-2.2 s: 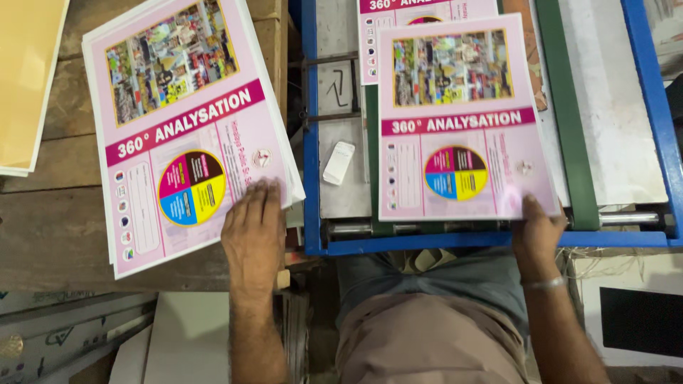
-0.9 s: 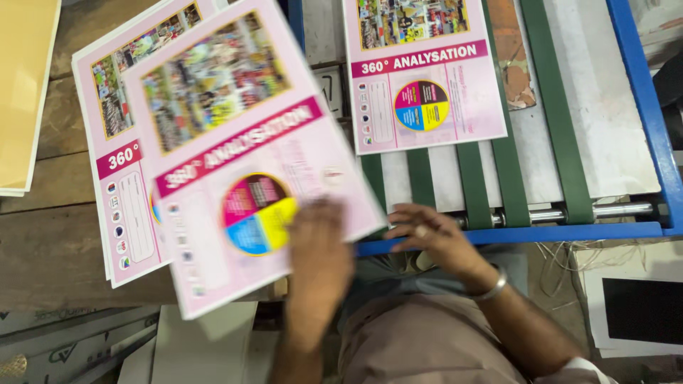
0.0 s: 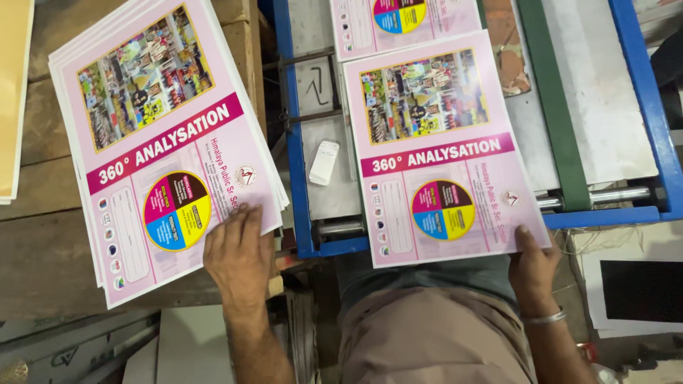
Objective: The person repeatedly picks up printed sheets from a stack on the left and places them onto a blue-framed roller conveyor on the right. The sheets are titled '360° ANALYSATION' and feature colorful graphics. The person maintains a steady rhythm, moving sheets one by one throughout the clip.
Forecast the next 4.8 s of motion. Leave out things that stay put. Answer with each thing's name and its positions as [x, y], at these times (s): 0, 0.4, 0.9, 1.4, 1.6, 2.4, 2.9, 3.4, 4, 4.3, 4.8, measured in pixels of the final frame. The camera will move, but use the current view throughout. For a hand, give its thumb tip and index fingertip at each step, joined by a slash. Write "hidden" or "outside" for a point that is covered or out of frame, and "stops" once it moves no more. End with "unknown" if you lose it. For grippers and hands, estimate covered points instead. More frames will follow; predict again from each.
pink printed sheet: [440, 153] [423, 110] [413, 67] [413, 67] [413, 67] hidden hidden hidden hidden hidden hidden
pink printed sheet: [165, 147] [168, 156] [170, 163] [321, 165] [416, 114] [445, 116] [427, 59] [427, 59] [427, 59] [427, 59] hidden
pink printed sheet: hidden hidden hidden [162, 175] [162, 175] [200, 161] [174, 160] [321, 154] [443, 139] [444, 123] [418, 67]
pink printed sheet: hidden hidden hidden hidden hidden hidden hidden [177, 158] [184, 151] [195, 156] [191, 156]
left hand: [264, 227]/[256, 207] [266, 234]/[257, 208] [236, 234]/[229, 205] [369, 228]/[347, 198] [302, 218]/[283, 193] [291, 235]/[281, 210] [231, 235]/[223, 210] [362, 233]/[342, 206] [281, 227]/[269, 203] [287, 225]/[275, 204] [273, 235]/[269, 208]
right hand: [521, 228]/[524, 214] [502, 174]/[505, 169] [474, 173]/[466, 167] [456, 171]/[450, 166] [515, 152]/[515, 143] [506, 176]/[506, 168] [481, 167]/[479, 159] [441, 172]/[436, 157] [519, 197]/[526, 180] [507, 188]/[511, 177] [481, 162]/[478, 157]

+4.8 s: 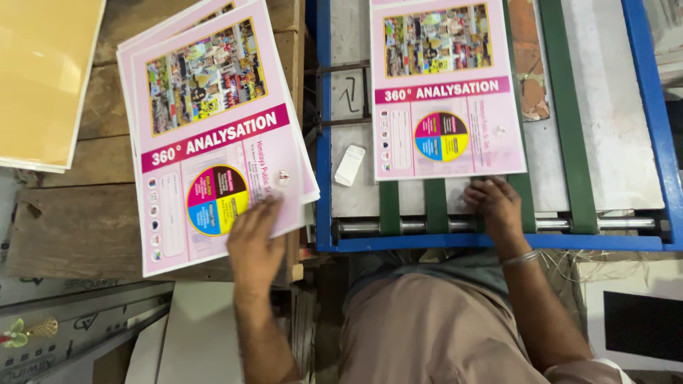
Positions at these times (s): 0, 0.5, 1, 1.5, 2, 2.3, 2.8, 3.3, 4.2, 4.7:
pink printed sheet: [216, 139] [307, 141] [455, 113] [447, 132] [417, 90] [417, 90] [417, 90] [417, 90] hidden hidden
pink printed sheet: hidden [172, 144] [215, 129] [220, 129] [205, 140] [247, 157] [430, 135] [444, 164] [457, 80] [457, 80]
pink printed sheet: hidden hidden hidden hidden hidden [149, 148] [149, 148] [206, 134] [213, 142] [377, 129]
left hand: [279, 224]/[279, 198] [403, 249]/[387, 209] [291, 214]/[286, 187] [288, 217]/[286, 190] [265, 217]/[263, 193] [366, 228]/[365, 197] [298, 207]/[281, 183] [283, 207]/[282, 196] [262, 219]/[260, 195] [341, 225]/[318, 194]
right hand: [486, 182]/[485, 177] [409, 203]/[400, 198] [523, 183]/[529, 168] [510, 206]/[513, 198] [484, 189]/[481, 183] [408, 220]/[393, 199] [518, 187]/[525, 169] [513, 236]/[520, 223] [445, 204]/[434, 193] [479, 177]/[477, 167]

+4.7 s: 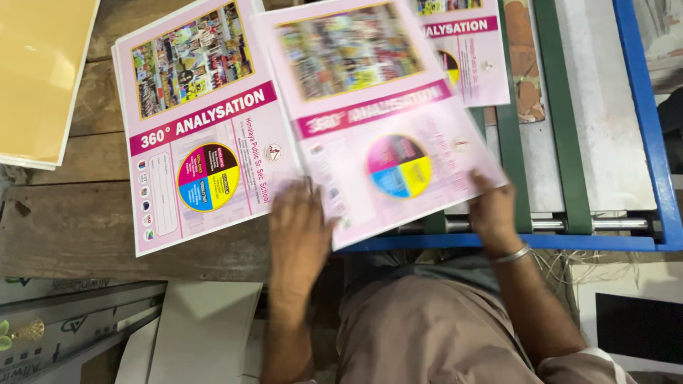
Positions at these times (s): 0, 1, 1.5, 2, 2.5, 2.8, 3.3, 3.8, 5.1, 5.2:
pink printed sheet: [376, 115] [441, 106] [443, 54] [443, 54] [443, 54] [443, 54] hidden hidden hidden hidden
pink printed sheet: [205, 119] [210, 127] [231, 132] [400, 115] [446, 164] [449, 136] [432, 84] [430, 50] hidden hidden
pink printed sheet: hidden hidden [206, 126] [206, 126] [206, 126] [206, 126] [197, 126] [279, 132] [437, 97] [436, 90]
pink printed sheet: hidden hidden hidden hidden hidden hidden hidden [159, 138] [201, 121] [200, 124]
left hand: [339, 218]/[317, 187] [286, 213]/[283, 191] [300, 219]/[297, 187] [368, 304]/[375, 267] [350, 292]/[346, 246] [315, 229]/[294, 195] [274, 213]/[270, 200] [377, 225]/[375, 207] [276, 213]/[270, 186] [274, 220]/[268, 190]
right hand: [474, 172]/[473, 162] [505, 172]/[511, 168] [429, 207]/[416, 192] [501, 174]/[504, 162] [519, 242]/[521, 232] [517, 207]/[518, 198] [507, 159]/[513, 154] [407, 208]/[392, 195] [500, 165]/[495, 162] [499, 166]/[493, 166]

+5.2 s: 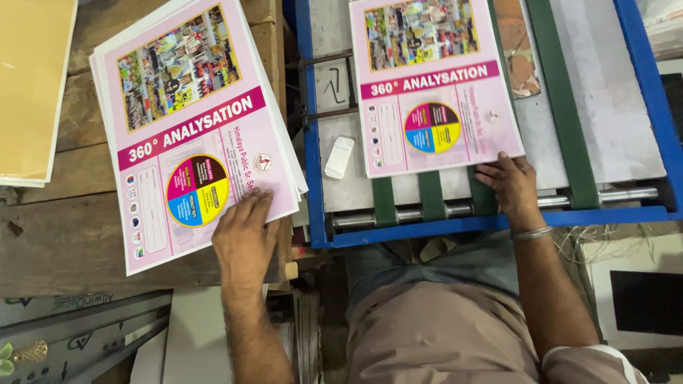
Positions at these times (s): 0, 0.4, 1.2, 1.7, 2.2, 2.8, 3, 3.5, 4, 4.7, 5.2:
pink printed sheet: [432, 81] [395, 3] [395, 3] [395, 3] hidden hidden hidden hidden hidden hidden hidden
pink printed sheet: [194, 132] [197, 126] [463, 111] [443, 95] [418, 31] [418, 31] hidden hidden hidden hidden hidden
pink printed sheet: hidden hidden [191, 127] [201, 130] [188, 119] [349, 103] [432, 66] [441, 102] [420, 49] [420, 49] hidden
pink printed sheet: hidden hidden hidden hidden hidden [176, 128] [182, 123] [192, 124] [188, 128] [264, 132] [337, 105]
pink printed sheet: hidden hidden hidden hidden hidden hidden hidden hidden hidden [384, 182] [454, 134]
left hand: [276, 223]/[268, 194] [252, 201]/[245, 183] [286, 211]/[276, 192] [282, 218]/[274, 200] [251, 226]/[243, 201] [321, 231]/[293, 203] [278, 223]/[266, 198] [260, 217]/[258, 197] [269, 216]/[262, 197] [350, 224]/[345, 212] [297, 159]/[278, 161]
right hand: [502, 154]/[496, 154] [443, 197]/[429, 183] [541, 183]/[549, 168] [514, 176]/[519, 165] [482, 165]/[475, 161] [478, 161]/[479, 138] [530, 153]/[538, 133] [518, 211]/[520, 200] [495, 167]/[487, 165] [380, 205]/[373, 201] [523, 214]/[527, 197]

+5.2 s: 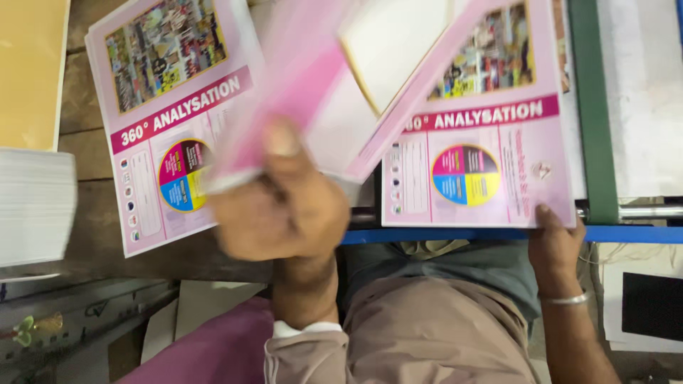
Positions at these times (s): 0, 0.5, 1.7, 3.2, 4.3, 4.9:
pink printed sheet: [341, 75] [125, 59] [506, 30] outside outside hidden
pink printed sheet: [475, 115] [447, 100] hidden hidden hidden hidden
pink printed sheet: hidden hidden [163, 70] [151, 87] [457, 75] [451, 47]
pink printed sheet: hidden hidden hidden hidden [149, 81] [161, 91]
left hand: [281, 134]/[262, 135] [280, 68]/[255, 61] [533, 136]/[537, 109] [253, 196]/[242, 168] [265, 176]/[238, 150] [254, 190]/[249, 176]
right hand: [540, 209]/[547, 190] [508, 180]/[513, 170] [575, 154]/[537, 126] [515, 113]/[509, 107] [541, 149]/[551, 129] [523, 113]/[531, 109]

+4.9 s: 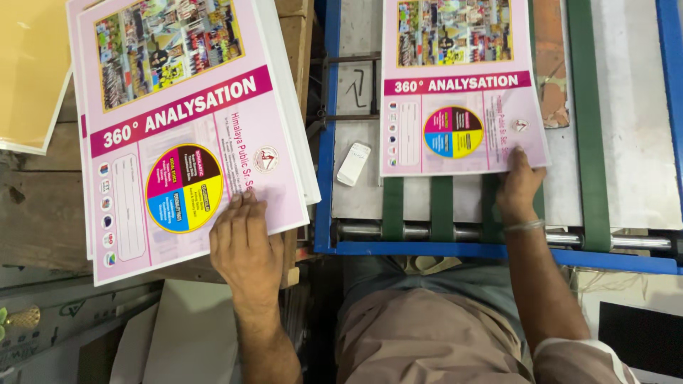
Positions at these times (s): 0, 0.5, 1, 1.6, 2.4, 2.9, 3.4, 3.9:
pink printed sheet: [457, 83] [471, 33] [471, 33] [471, 33] hidden hidden hidden hidden
pink printed sheet: [181, 115] [181, 122] [357, 114] [464, 126] [478, 36] [478, 36] [478, 36] hidden
pink printed sheet: hidden hidden [181, 112] [182, 117] [178, 122] [371, 93] [462, 133] [459, 89]
pink printed sheet: hidden hidden hidden hidden hidden [171, 100] [189, 114] [199, 121]
left hand: [263, 215]/[260, 200] [241, 235]/[237, 206] [372, 267]/[353, 230] [259, 223]/[260, 201] [229, 237]/[226, 201] [351, 236]/[328, 197] [281, 220]/[274, 190] [281, 233]/[274, 201]
right hand: [519, 147]/[526, 143] [476, 184]/[472, 171] [459, 178]/[457, 160] [519, 210]/[523, 201] [479, 184]/[472, 173] [481, 169]/[480, 151] [527, 214]/[534, 199] [514, 158]/[520, 151]

